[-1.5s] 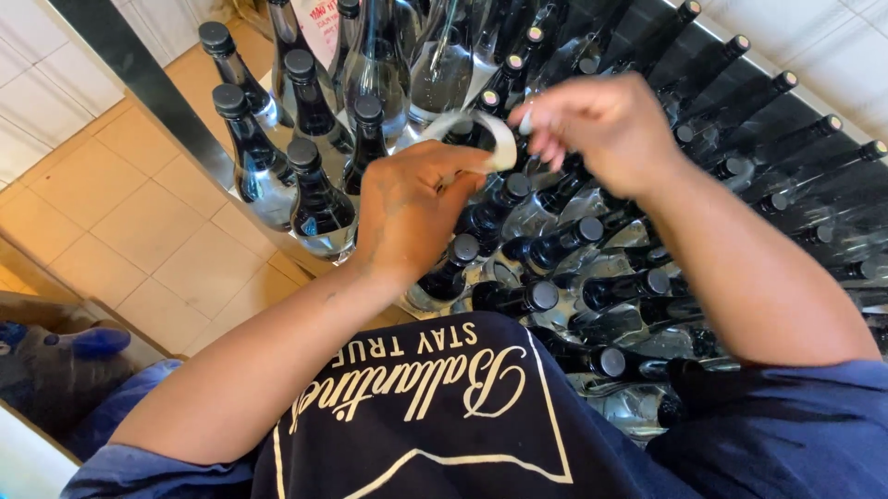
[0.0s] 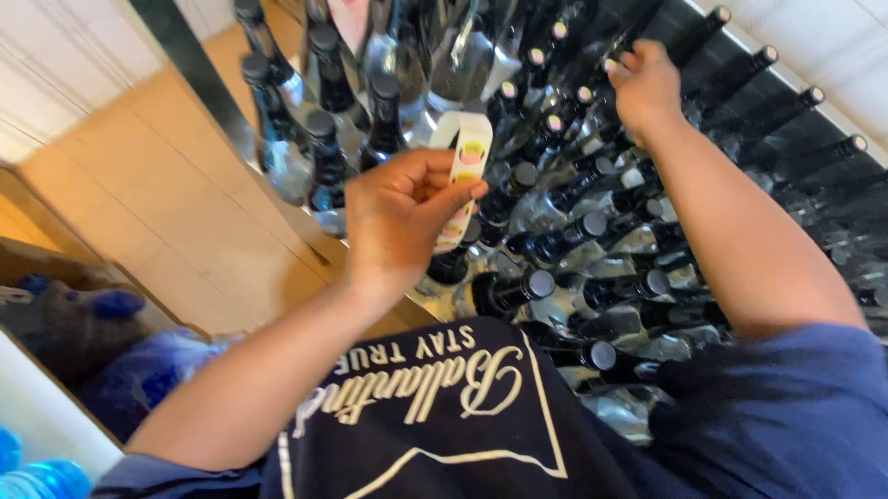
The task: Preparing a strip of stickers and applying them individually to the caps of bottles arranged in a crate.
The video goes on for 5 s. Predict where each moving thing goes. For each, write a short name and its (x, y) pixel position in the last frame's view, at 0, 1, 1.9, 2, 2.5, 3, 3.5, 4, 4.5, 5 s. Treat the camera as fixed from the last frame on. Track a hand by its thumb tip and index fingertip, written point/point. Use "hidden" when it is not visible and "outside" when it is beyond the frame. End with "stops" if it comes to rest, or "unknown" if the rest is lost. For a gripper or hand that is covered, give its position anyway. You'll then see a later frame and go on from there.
white sticker backing strip: (468, 166) (501, 288) (550, 298) (545, 293) (608, 305) (598, 268) (598, 276) (597, 278) (596, 282) (631, 291)
round pink and yellow sticker: hidden (622, 194) (600, 161) (602, 164) (616, 180) stops
round pink and yellow sticker: hidden hidden hidden hidden (641, 283) (640, 145) (627, 128) (630, 133) (621, 124) (649, 155)
left hand: (481, 184)/(471, 165) (530, 275)/(515, 258) (571, 267)/(547, 266) (566, 264)/(538, 263) (627, 291)/(634, 268) (589, 276)/(599, 260) (596, 282)/(593, 266) (599, 281)/(595, 266) (602, 281)/(590, 265) (635, 289)/(639, 290)
right hand: (612, 63)/(636, 42) (635, 182)/(625, 184) (612, 186)/(610, 158) (624, 170)/(620, 151) (636, 284)/(639, 262) (644, 154)/(639, 144) (646, 165)/(625, 129) (650, 168)/(625, 129) (631, 162)/(618, 119) (638, 295)/(636, 270)

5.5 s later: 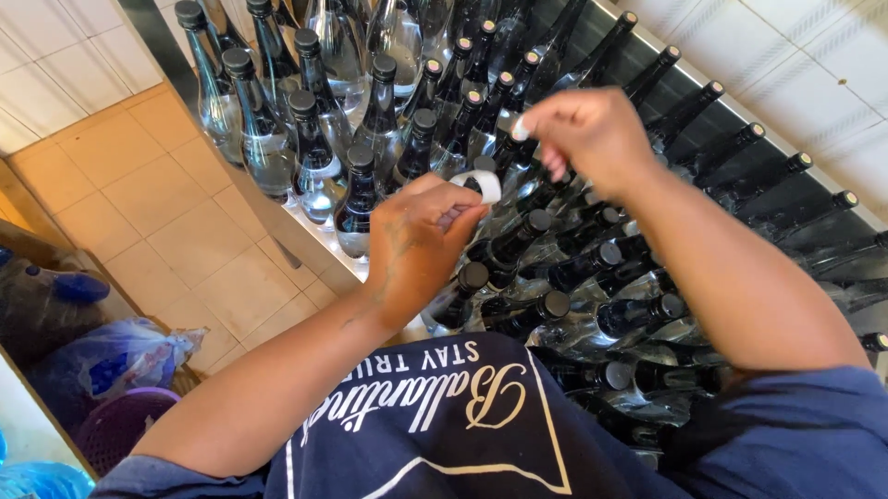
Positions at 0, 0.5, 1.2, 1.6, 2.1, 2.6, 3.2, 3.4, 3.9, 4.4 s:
white sticker backing strip: (484, 189) (474, 198) (469, 178) (475, 175) (417, 342) (380, 342) (453, 337) (409, 246) (470, 201) (473, 203)
round pink and yellow sticker: (520, 129) (577, 89) stops
round pink and yellow sticker: hidden hidden hidden hidden hidden hidden hidden (481, 313) (596, 148) (573, 154)
left hand: (487, 206)/(481, 205) (473, 211)/(469, 215) (469, 192)/(465, 191) (466, 182)/(462, 173) (394, 348)/(410, 333) (378, 366)/(364, 377) (463, 340)/(443, 341) (491, 314)/(480, 319) (480, 233)/(483, 235) (491, 231)/(498, 222)
right hand: (534, 120)/(524, 128) (589, 129)/(578, 82) (574, 126)/(579, 86) (522, 191)/(510, 170) (442, 352)/(477, 304) (367, 376)/(387, 355) (442, 353)/(447, 334) (497, 306)/(480, 308) (611, 144)/(599, 143) (590, 139)/(575, 145)

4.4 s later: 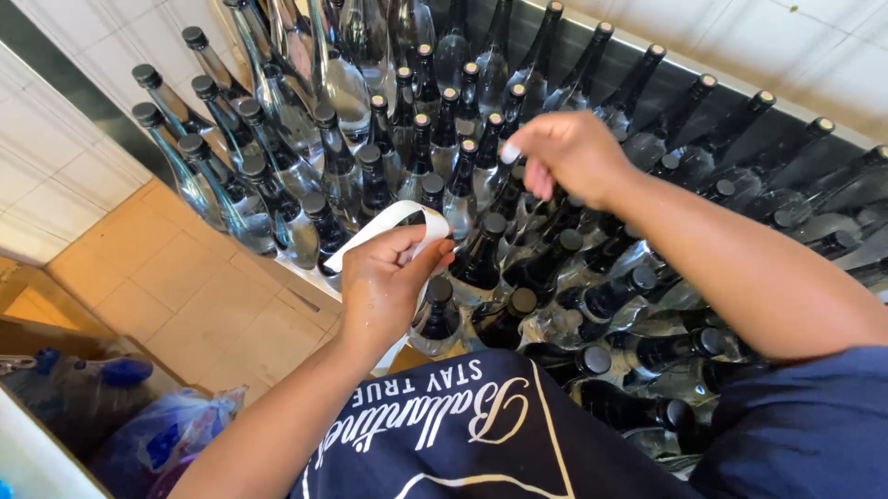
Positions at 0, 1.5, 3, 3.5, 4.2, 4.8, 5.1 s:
white sticker backing strip: (420, 222) (430, 227) (453, 231) (446, 211) (456, 219) (435, 218) (435, 221)
round pink and yellow sticker: (509, 152) hidden (515, 174) stops
round pink and yellow sticker: hidden (456, 234) (538, 136) hidden hidden (538, 145) (538, 145)
round pink and yellow sticker: hidden hidden hidden hidden (488, 169) (565, 109) (564, 107)
left hand: (443, 244)/(449, 234) (454, 245)/(461, 256) (458, 245)/(458, 248) (447, 242)/(452, 217) (440, 252)/(459, 209) (432, 232)/(437, 192) (427, 237)/(431, 196)
right hand: (523, 135)/(511, 143) (447, 261)/(439, 219) (562, 167)/(536, 136) (535, 143)/(528, 128) (493, 153)/(483, 161) (595, 135)/(563, 104) (592, 132)/(564, 99)

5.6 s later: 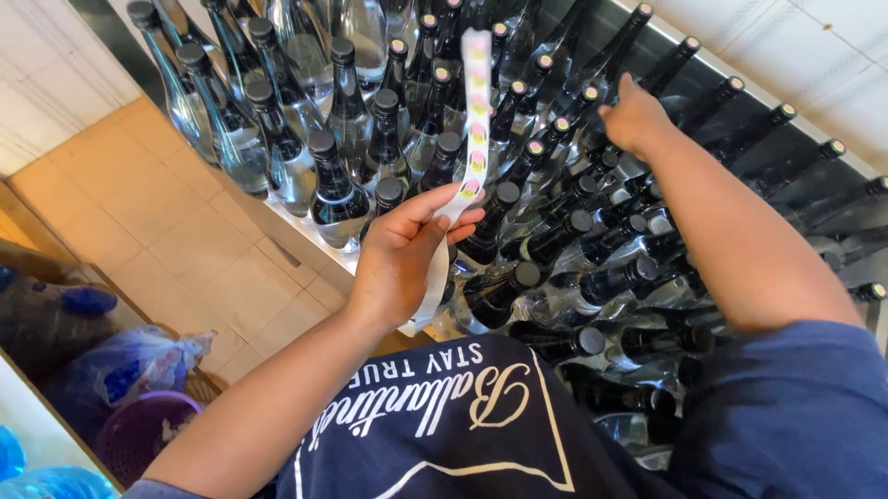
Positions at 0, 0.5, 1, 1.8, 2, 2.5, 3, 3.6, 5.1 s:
white sticker backing strip: (468, 187) (450, 248) (506, 296) (538, 245) (554, 247) (560, 254) (570, 291) (539, 269) (565, 263)
round pink and yellow sticker: hidden (469, 245) (521, 288) (585, 177) (588, 181) (598, 195) stops
round pink and yellow sticker: hidden hidden hidden hidden hidden hidden (570, 283) (611, 151) (625, 173)
left hand: (449, 217)/(462, 183) (452, 259)/(480, 234) (507, 286)/(527, 277) (527, 258)/(538, 230) (541, 264)/(551, 247) (543, 264)/(549, 245) (568, 285)/(575, 282) (528, 278)/(539, 257) (530, 276)/(538, 226)
right hand: (604, 107)/(631, 72) (451, 263)/(460, 237) (526, 292)/(518, 275) (605, 209)/(581, 178) (602, 218)/(581, 179) (587, 271)/(589, 266) (581, 280)/(566, 268) (622, 168)/(609, 143) (637, 135)/(621, 140)

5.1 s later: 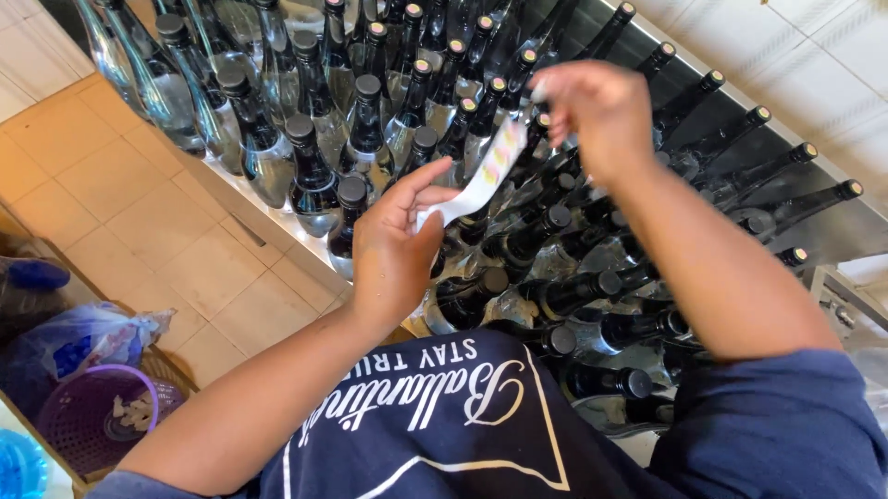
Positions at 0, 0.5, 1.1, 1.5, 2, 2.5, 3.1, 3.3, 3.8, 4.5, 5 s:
white sticker backing strip: (469, 198) (444, 219) (441, 212) (475, 203) (500, 217) (484, 205) (481, 203) (504, 204) (509, 219) (514, 243) (521, 243)
round pink and yellow sticker: (538, 91) (572, 82) (574, 91) stops
round pink and yellow sticker: hidden hidden (463, 199) (490, 189) (534, 181) (568, 178) stops
round pink and yellow sticker: hidden hidden (486, 190) (492, 186) (499, 180) (508, 173) (503, 177) (523, 185) (528, 201) hidden hidden
round pink and yellow sticker: hidden hidden (507, 179) (510, 172) (515, 162) (519, 151) (520, 155) hidden hidden hidden hidden
left hand: (434, 212)/(442, 160) (441, 215)/(444, 203) (436, 215)/(444, 190) (465, 206)/(470, 203) (489, 222)/(497, 213) (471, 212)/(479, 206) (471, 220)/(483, 168) (488, 224)/(511, 183) (494, 228)/(522, 199) (501, 243)/(532, 224) (494, 253)/(526, 229)
right hand: (551, 79)/(536, 85) (590, 114)/(578, 75) (584, 109)/(595, 84) (485, 212)/(493, 169) (541, 174)/(517, 177) (578, 202)/(564, 170) (586, 169)/(586, 142) (514, 206)/(528, 164) (546, 215)/(541, 186) (537, 227)/(529, 230) (548, 222)/(537, 236)

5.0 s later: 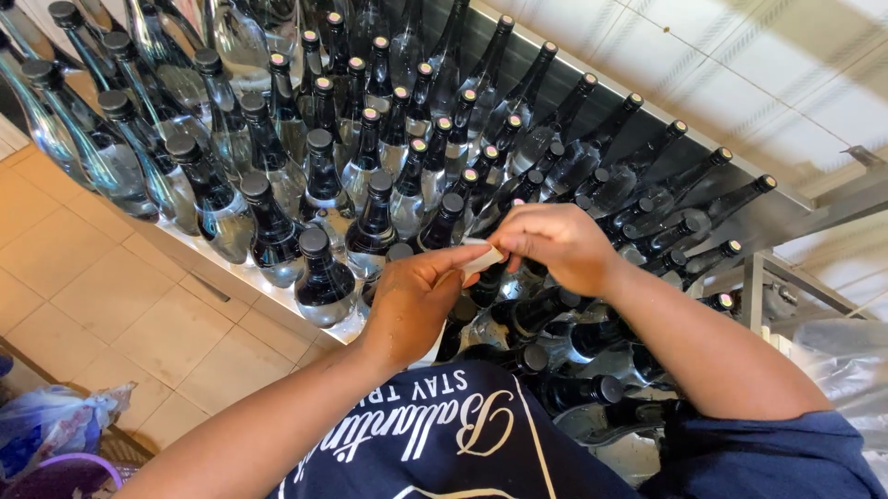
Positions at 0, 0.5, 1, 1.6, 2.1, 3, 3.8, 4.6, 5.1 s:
white sticker backing strip: (479, 262) (484, 268) (464, 250) (456, 242) (453, 239) (461, 248) (442, 247) (393, 243) outside
round pink and yellow sticker: hidden (502, 254) (535, 171) (532, 167) (530, 173) (530, 173) (530, 173) (530, 173) hidden
round pink and yellow sticker: hidden hidden (487, 230) (475, 220) (471, 216) (480, 241) (557, 141) (555, 146) hidden
left hand: (455, 275)/(481, 248) (458, 278)/(490, 255) (444, 270)/(474, 222) (427, 272)/(451, 212) (421, 272)/(449, 209) (436, 268)/(469, 213) (413, 271)/(445, 217) (369, 270)/(388, 200) outside
right hand: (500, 239)/(492, 254) (506, 248)/(500, 266) (539, 185)/(534, 170) (546, 199)/(532, 164) (533, 184)/(545, 165) (476, 245)/(472, 233) (567, 173)/(556, 138) (557, 184)/(564, 163) (113, 420)/(149, 414)

